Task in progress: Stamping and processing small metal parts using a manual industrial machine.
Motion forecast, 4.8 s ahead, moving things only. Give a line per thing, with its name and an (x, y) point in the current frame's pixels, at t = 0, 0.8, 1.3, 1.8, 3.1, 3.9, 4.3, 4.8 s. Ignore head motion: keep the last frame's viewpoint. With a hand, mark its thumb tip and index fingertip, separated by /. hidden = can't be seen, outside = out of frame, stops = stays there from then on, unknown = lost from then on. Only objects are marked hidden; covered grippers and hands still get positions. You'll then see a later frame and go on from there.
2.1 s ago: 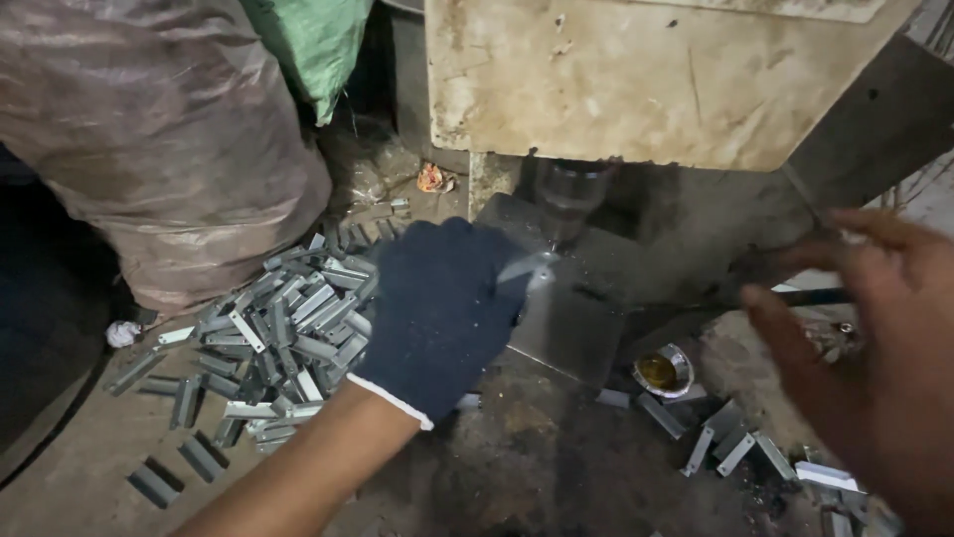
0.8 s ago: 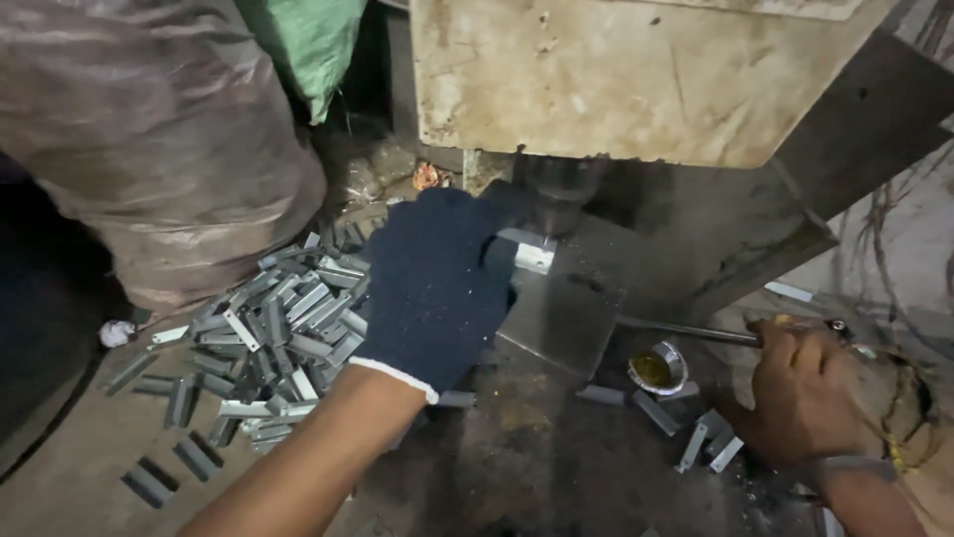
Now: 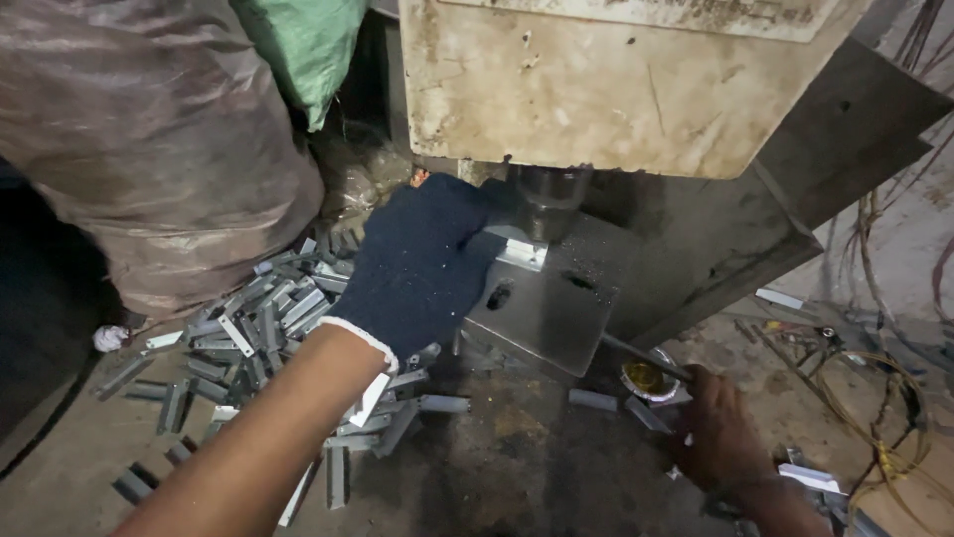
machine lever rod: (656, 362) (712, 337) (653, 361) (655, 362) (708, 340) (743, 302) (738, 309) (728, 330)
left hand: (494, 237)/(491, 223) (513, 284)/(502, 262) (488, 243)/(457, 234) (487, 238)/(459, 233) (486, 250)/(474, 236) (489, 280)/(487, 249) (512, 295)/(499, 217) (503, 288)/(502, 246)
right hand: (660, 429)/(697, 361) (747, 389)/(777, 340) (649, 430)/(683, 367) (655, 435)/(686, 367) (759, 375)/(755, 358) (793, 312)/(822, 289) (795, 327)/(825, 294) (767, 370)/(805, 321)

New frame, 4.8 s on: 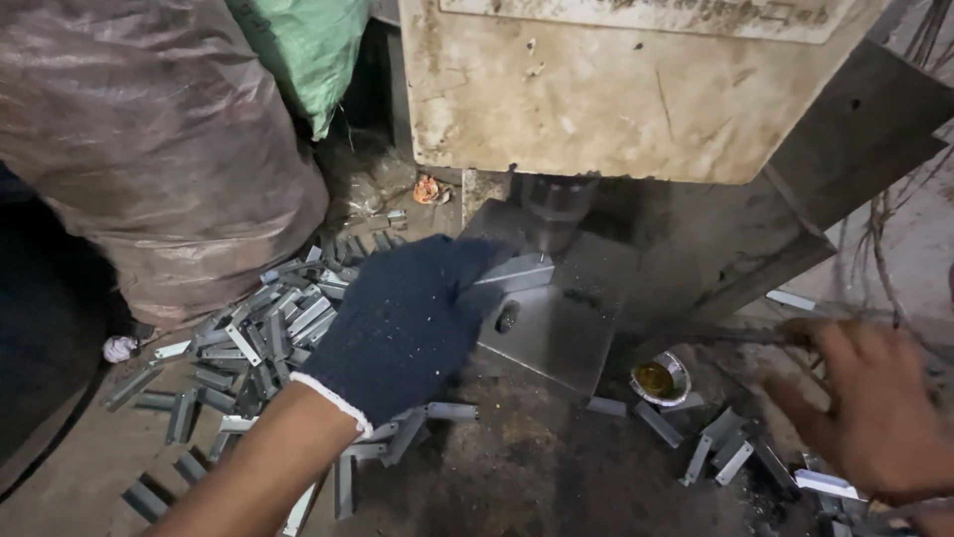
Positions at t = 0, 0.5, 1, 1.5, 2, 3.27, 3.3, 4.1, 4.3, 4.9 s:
small metal angle bracket: (516, 273) (510, 256) (509, 250) (516, 288) (521, 289) (512, 272) (510, 270) (503, 263) stops
machine lever rod: (730, 334) (691, 350) (663, 360) (757, 312) (745, 311) (733, 326) (720, 342) (654, 375) (706, 346) (749, 309)
left hand: (498, 297)/(497, 254) (479, 248)/(477, 218) (487, 244)/(463, 242) (533, 330)/(508, 303) (531, 321)/(513, 293) (516, 292)/(508, 249) (512, 288)/(508, 244) (487, 269)/(457, 241) (486, 283)/(490, 247) (491, 288)/(469, 212)
right hand: (771, 374)/(808, 324) (701, 416)/(745, 353) (674, 428)/(698, 376) (841, 327)/(871, 284) (788, 346)/(816, 293) (759, 374)/(798, 336) (747, 386)/(787, 349) (656, 429)/(686, 390) (752, 399)/(771, 352) (788, 359)/(834, 302)

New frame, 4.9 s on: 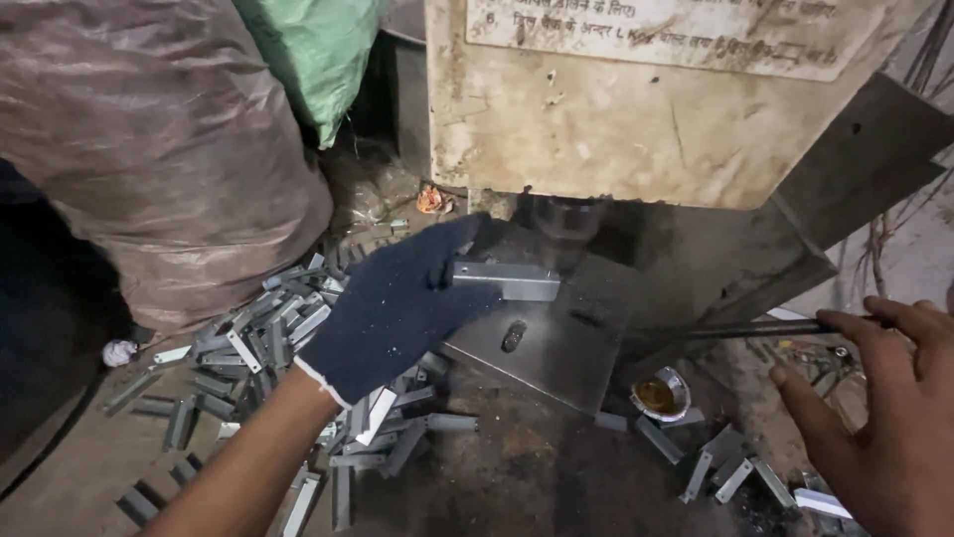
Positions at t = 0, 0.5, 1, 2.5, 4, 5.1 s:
small metal angle bracket: (507, 280) (486, 281) (522, 284) (533, 292) (526, 292) (515, 330)
machine lever rod: (753, 328) (755, 325) (717, 361) (749, 322) (746, 337) (766, 327)
left hand: (500, 302)/(480, 227) (496, 285)/(461, 215) (540, 309)/(524, 223) (558, 312)/(536, 256) (561, 316)/(545, 282) (499, 282)/(495, 252)
right hand: (791, 379)/(838, 324) (798, 378)/(850, 334) (751, 427)/(798, 357) (810, 346)/(845, 306) (797, 363)/(839, 332) (780, 371)/(828, 316)

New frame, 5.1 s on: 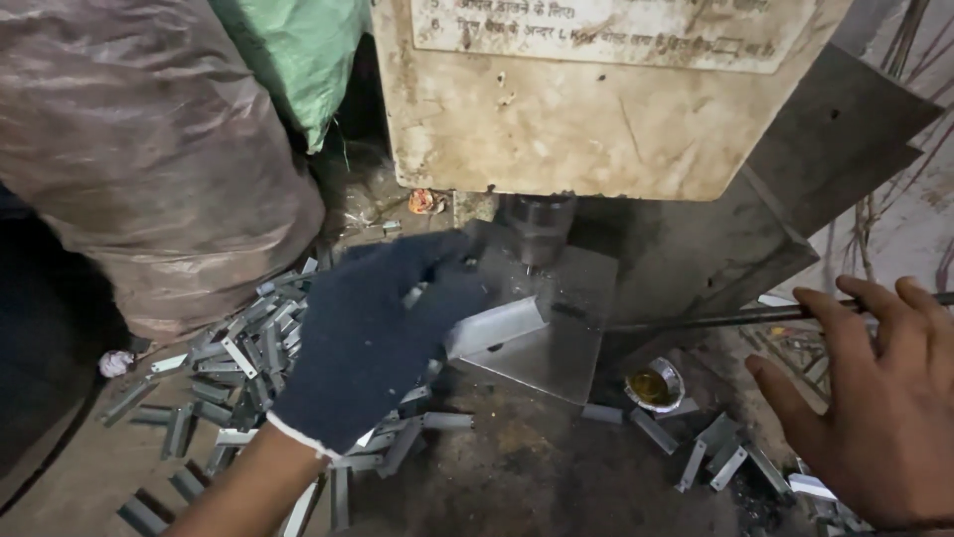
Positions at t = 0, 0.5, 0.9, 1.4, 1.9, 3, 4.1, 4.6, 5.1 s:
small metal angle bracket: (496, 327) (509, 304) (502, 276) (502, 269) (506, 274) (515, 268) (490, 291) hidden hidden
machine lever rod: (753, 316) (739, 321) (696, 352) (667, 362) (706, 353) (654, 376) (772, 316) stops
left hand: (478, 279)/(476, 249) (506, 331)/(483, 310) (470, 259)/(476, 235) (474, 254)/(472, 249) (485, 263)/(462, 239) (488, 256)/(473, 237) (487, 307)/(483, 282) (384, 373)/(389, 355) (420, 422)/(433, 387)
right hand: (768, 361)/(814, 304) (769, 354)/(812, 314) (713, 407)/(770, 348) (679, 433)/(708, 363) (737, 384)/(763, 373) (676, 436)/(694, 385) (802, 358)/(877, 320) unknown

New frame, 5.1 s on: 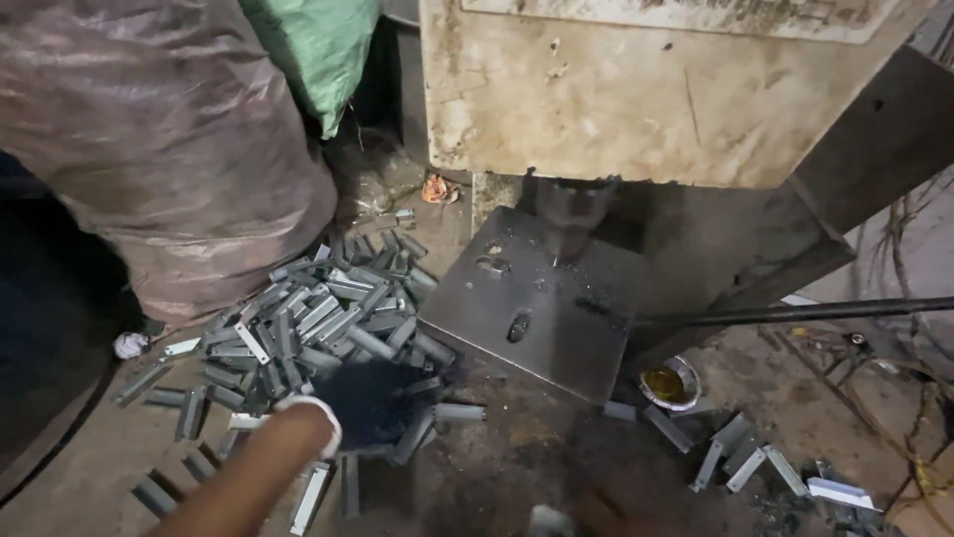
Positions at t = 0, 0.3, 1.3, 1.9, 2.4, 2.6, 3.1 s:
machine lever rod: (787, 313) (787, 313) (733, 336) (745, 359) (725, 350) (712, 359) (693, 373)
left hand: (427, 416)/(440, 381) (498, 405)/(522, 356) (511, 291)/(484, 256) (512, 277)/(492, 229) (492, 264)/(489, 234) (492, 261)/(486, 233) (495, 257)/(493, 228)

